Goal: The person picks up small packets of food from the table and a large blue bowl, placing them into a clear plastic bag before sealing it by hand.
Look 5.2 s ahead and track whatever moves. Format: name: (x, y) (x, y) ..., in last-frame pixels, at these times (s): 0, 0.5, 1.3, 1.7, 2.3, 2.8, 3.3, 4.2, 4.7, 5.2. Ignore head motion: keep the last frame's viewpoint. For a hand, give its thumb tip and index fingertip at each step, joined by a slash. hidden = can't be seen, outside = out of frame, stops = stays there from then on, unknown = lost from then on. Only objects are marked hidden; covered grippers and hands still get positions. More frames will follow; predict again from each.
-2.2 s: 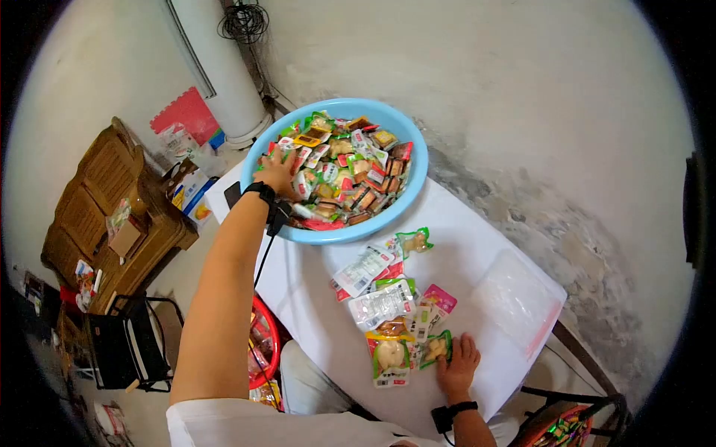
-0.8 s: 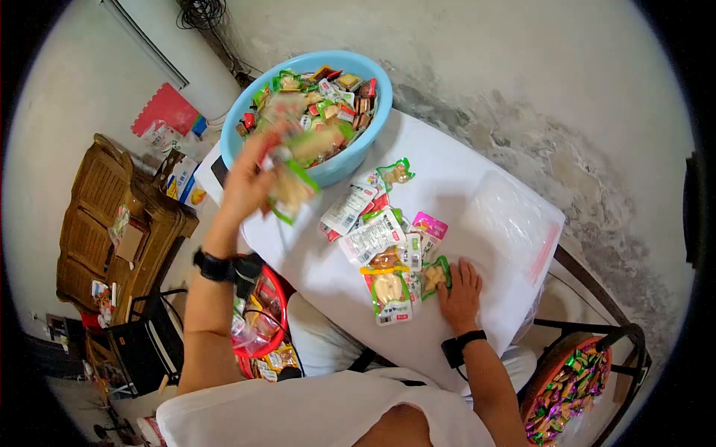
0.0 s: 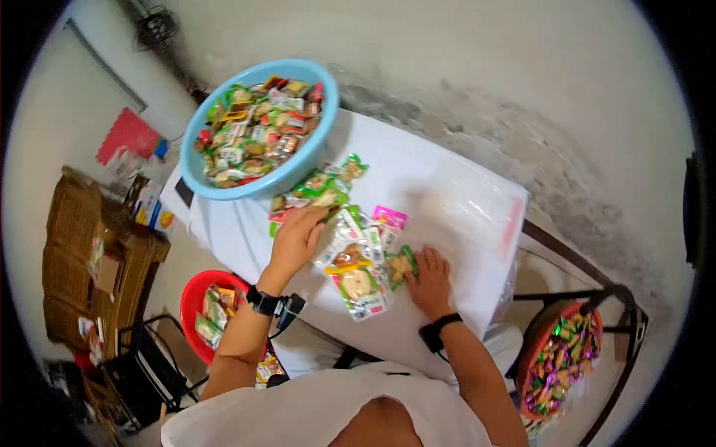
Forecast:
clear plastic zip bag: (475, 205) (475, 205) (475, 205) (474, 203) (477, 210) (455, 248) (428, 298) (415, 297) (411, 302) (414, 307)
yellow snack packet: (347, 258) (338, 257) (310, 249) stops
large green snack packet with white label: (361, 291) (343, 281) (313, 268) stops
small green snack packet: (401, 266) (394, 261) (362, 251) stops
white snack packet: (340, 235) (329, 234) (310, 230) stops
left hand: (324, 231)/(329, 213) (385, 291)/(393, 272) (380, 318)/(382, 304) (376, 321)/(380, 310) (375, 321)/(379, 312) (378, 326)/(379, 311) (397, 327)/(402, 314) (390, 340)/(391, 332) (386, 342)/(393, 334) (386, 341)/(386, 342)
right hand: (411, 272)/(421, 251) (412, 273)/(418, 252) (485, 262)/(496, 244) (499, 249)/(500, 244) (501, 250)/(501, 249) (478, 293)/(479, 290) (411, 362)/(413, 354) (405, 350)/(409, 350) (395, 362)/(397, 358) (391, 362)/(395, 360)

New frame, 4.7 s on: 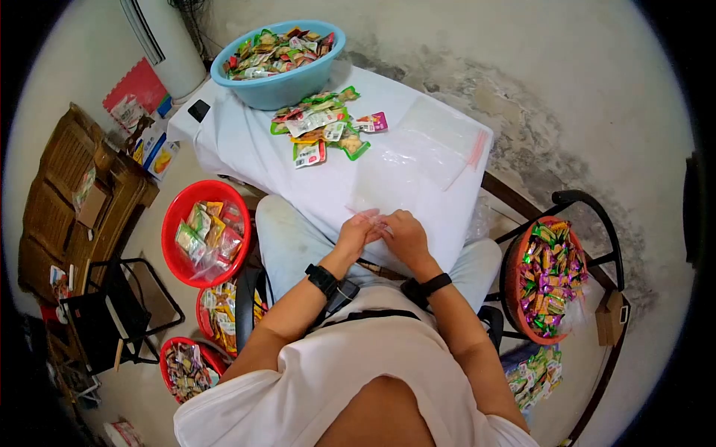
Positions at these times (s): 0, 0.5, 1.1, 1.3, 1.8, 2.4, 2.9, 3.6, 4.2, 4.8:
right hand: (381, 227)/(384, 220) (378, 227)/(382, 222) (383, 224)/(385, 224) (388, 221)/(390, 223) (389, 221)/(391, 223) (379, 223)/(381, 217) (379, 216)/(382, 219) (385, 219)/(385, 222) (386, 215)/(386, 218) (386, 213)/(388, 218)

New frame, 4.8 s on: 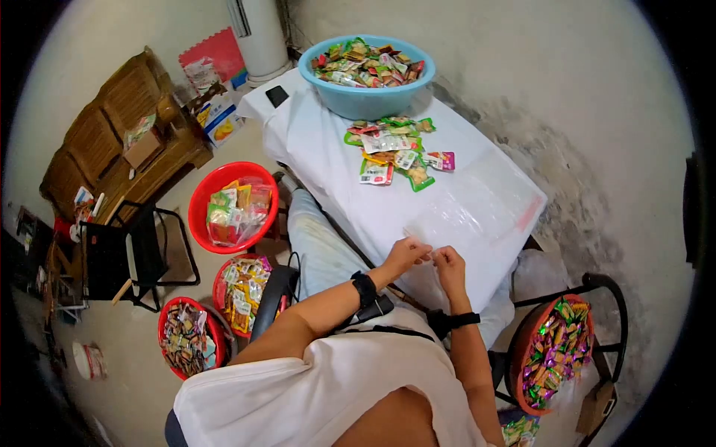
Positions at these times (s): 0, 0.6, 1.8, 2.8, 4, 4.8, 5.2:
clear plastic zip bag: (450, 221) (456, 222) (455, 218) (454, 216) (458, 221) (482, 197) (484, 191)
left hand: (427, 244)/(427, 250) (430, 244)/(430, 247) (425, 243)/(426, 244) (424, 245)/(423, 246) (412, 239)/(408, 236) (483, 229)/(499, 202) (475, 228)/(488, 205)
right hand: (433, 251)/(434, 256) (437, 251)/(439, 250) (433, 245)/(434, 245) (439, 241)/(436, 244) (467, 233)/(469, 229) (456, 235)/(458, 233) (469, 228)/(471, 226)

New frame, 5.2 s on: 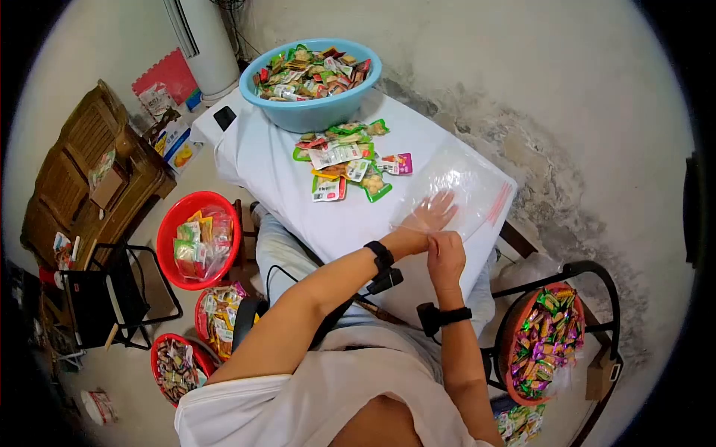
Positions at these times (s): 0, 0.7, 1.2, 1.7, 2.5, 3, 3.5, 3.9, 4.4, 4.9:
clear plastic zip bag: (443, 196) (436, 211) (435, 208) (435, 211) (424, 213) (430, 213) (417, 218) (405, 219) (431, 218) (412, 220)
yellow snack packet: (330, 171) (330, 171) (330, 171) (345, 167) (342, 230) (347, 237) (387, 258) (405, 238) (423, 224) (410, 229)
left hand: (438, 234)/(450, 209) (415, 268)/(423, 247) (382, 236)/(382, 229) (336, 160)/(337, 148) (332, 263)/(343, 247) (323, 258)/(332, 252) (363, 273)/(374, 268) (384, 258)/(396, 251) (405, 240)/(420, 228) (386, 248)/(403, 237)
right hand: (431, 238)/(432, 237) (426, 250)/(430, 247) (434, 248)/(436, 246) (430, 248)/(433, 247) (421, 249)/(424, 247) (421, 247)/(423, 246) (412, 251)/(413, 249) (411, 255)/(411, 251) (421, 253)/(422, 250) (402, 259)/(403, 258)

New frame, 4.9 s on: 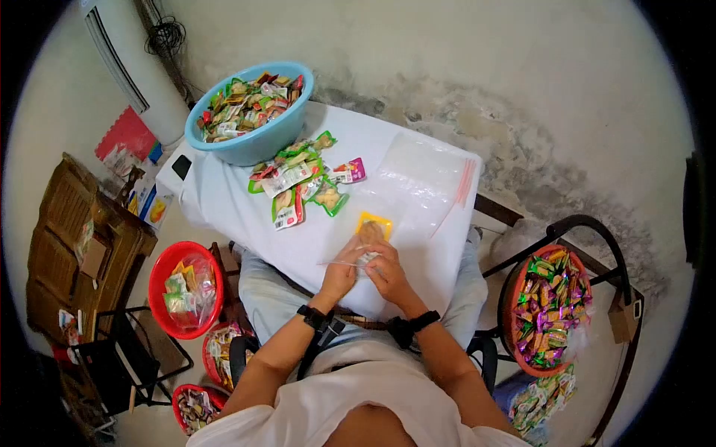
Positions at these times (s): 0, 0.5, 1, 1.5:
clear plastic zip bag: (370, 226) (388, 226) (387, 227) (395, 225)
yellow snack packet: (373, 235) (396, 234) (402, 229) (407, 220)
left hand: (354, 259)/(367, 244) (381, 255)/(382, 229) (379, 258)/(380, 231) (384, 267)/(387, 245)
right hand: (369, 267)/(369, 266) (389, 263)/(389, 258) (388, 257)/(393, 247) (402, 241)/(407, 238)

